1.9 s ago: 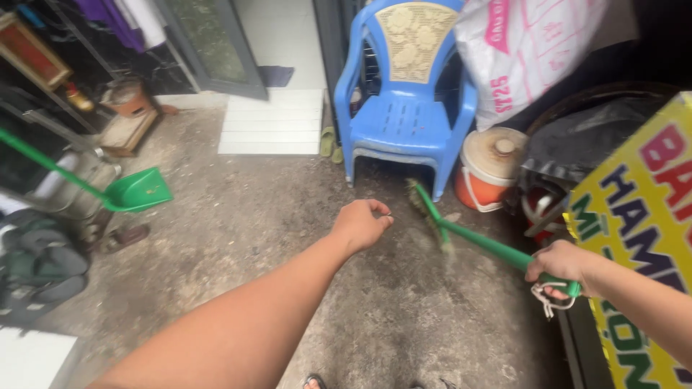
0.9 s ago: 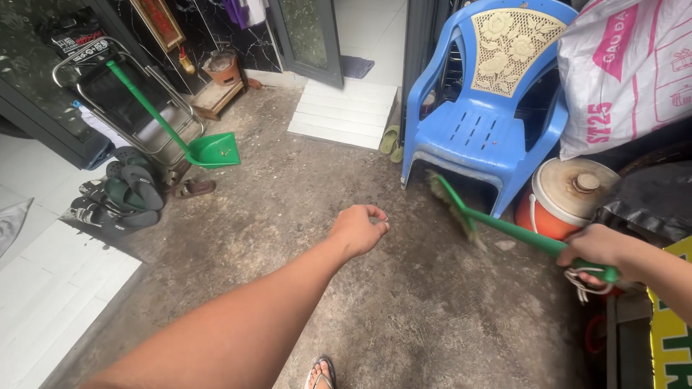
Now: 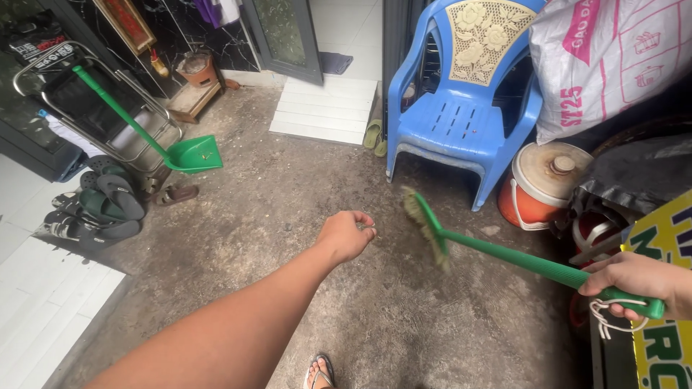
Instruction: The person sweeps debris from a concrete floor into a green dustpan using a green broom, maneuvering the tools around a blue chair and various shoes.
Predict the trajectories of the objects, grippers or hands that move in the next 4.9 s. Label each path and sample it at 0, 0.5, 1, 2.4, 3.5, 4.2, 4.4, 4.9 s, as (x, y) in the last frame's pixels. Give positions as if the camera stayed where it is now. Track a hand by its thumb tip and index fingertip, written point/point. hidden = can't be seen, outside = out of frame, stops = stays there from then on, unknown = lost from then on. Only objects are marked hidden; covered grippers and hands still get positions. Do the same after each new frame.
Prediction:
green broom: (506, 255) (498, 312) (548, 327) outside outside outside outside outside
left hand: (374, 233)/(369, 226) (397, 251)/(393, 243) (422, 259)/(419, 251) (340, 340)/(343, 328) outside outside outside outside
right hand: (589, 292)/(585, 285) (527, 355)/(531, 356) outside outside outside outside outside outside

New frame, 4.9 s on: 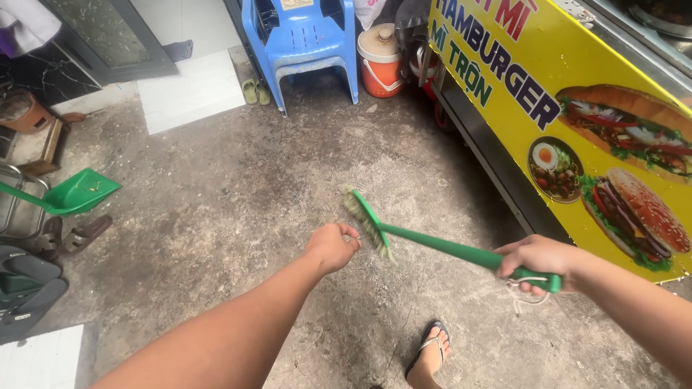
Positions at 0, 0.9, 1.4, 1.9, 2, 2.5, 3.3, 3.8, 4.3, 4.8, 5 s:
green broom: (438, 244) (379, 244) (369, 153) (333, 152) (315, 174) (253, 156) (223, 174) (216, 95) (200, 126) (175, 92) (179, 105)
left hand: (361, 244)/(356, 239) (300, 245)/(295, 242) (292, 211)/(284, 211) (271, 198)/(264, 200) (258, 201)/(252, 201) (182, 213)/(179, 215) (131, 195)/(130, 199) (150, 152)/(147, 158) (141, 138)/(138, 146) (120, 138)/(118, 144) (100, 150)/(98, 157)
right hand: (501, 274)/(489, 259) (412, 253)/(413, 254) (403, 147)/(405, 152) (356, 150)/(359, 151) (342, 168)/(346, 170) (292, 137)/(291, 137) (254, 141)/(255, 150) (243, 84)/(246, 89) (224, 94)/(217, 106) (205, 76)/(200, 81) (209, 94)/(210, 98)

